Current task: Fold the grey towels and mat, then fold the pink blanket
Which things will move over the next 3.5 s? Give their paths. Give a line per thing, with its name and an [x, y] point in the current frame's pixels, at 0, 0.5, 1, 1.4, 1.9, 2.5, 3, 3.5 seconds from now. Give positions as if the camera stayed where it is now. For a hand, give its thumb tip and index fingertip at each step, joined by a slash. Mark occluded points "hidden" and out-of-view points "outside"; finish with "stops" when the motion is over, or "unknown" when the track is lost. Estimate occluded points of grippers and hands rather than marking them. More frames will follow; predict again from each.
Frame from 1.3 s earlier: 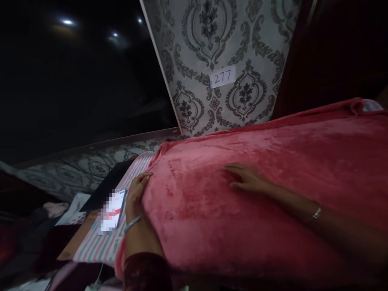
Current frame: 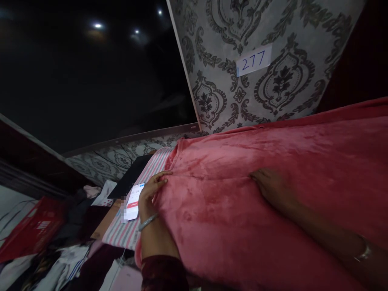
pink fleece blanket: [309, 194] [309, 193] [314, 194] [317, 192] [351, 198] [334, 198] [344, 197] [347, 196]
left hand: [170, 181]/[173, 175] [167, 178]/[167, 179] [167, 174]/[167, 179] [167, 175]/[169, 176] [236, 178]/[238, 180] [228, 171]/[230, 172] [231, 170]/[232, 169] [232, 169]/[231, 167]

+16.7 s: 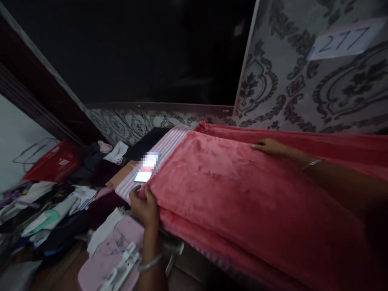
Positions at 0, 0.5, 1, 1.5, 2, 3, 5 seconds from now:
pink fleece blanket: [297, 206] [351, 219] outside outside outside outside [325, 206]
right hand: [251, 147]/[253, 150] [312, 154]/[313, 156] [383, 250]/[351, 234] outside outside outside unknown

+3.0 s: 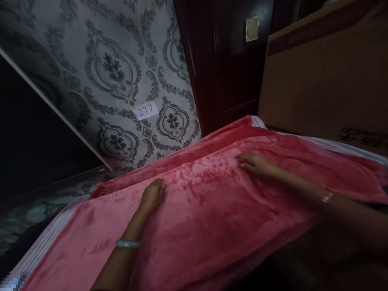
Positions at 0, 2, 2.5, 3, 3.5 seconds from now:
pink fleece blanket: [206, 198] [204, 201] [199, 196] [214, 183] [209, 173]
left hand: [162, 186]/[163, 182] [155, 178]/[154, 176] [228, 242]/[233, 226] [217, 215]/[222, 209] [236, 190]/[237, 179]

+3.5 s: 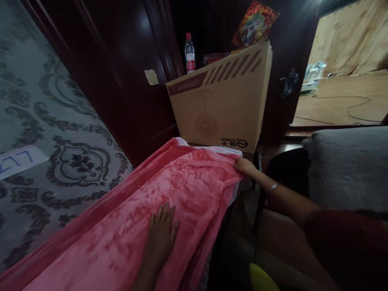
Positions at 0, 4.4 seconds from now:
pink fleece blanket: [142, 218] [155, 220]
left hand: [174, 222]/[174, 209] [172, 226]/[169, 219]
right hand: [231, 165]/[233, 164] [214, 151]/[216, 151]

